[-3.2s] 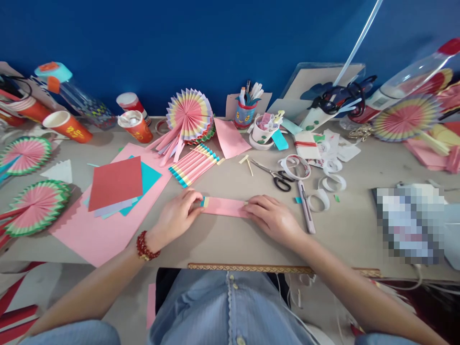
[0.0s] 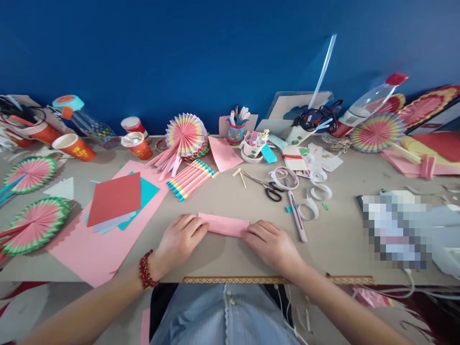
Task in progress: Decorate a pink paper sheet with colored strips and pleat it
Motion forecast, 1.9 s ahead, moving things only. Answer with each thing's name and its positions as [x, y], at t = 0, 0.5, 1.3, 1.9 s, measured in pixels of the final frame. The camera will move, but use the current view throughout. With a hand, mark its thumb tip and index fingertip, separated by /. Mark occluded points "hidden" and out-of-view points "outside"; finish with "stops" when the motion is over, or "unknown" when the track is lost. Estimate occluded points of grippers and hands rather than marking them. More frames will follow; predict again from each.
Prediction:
left hand: [201, 230]/[208, 227] [202, 230]/[203, 232] [204, 218]/[200, 223] [203, 218]/[201, 222]
right hand: [250, 235]/[244, 236] [247, 233]/[242, 235] [246, 225]/[247, 228] [246, 224]/[246, 227]

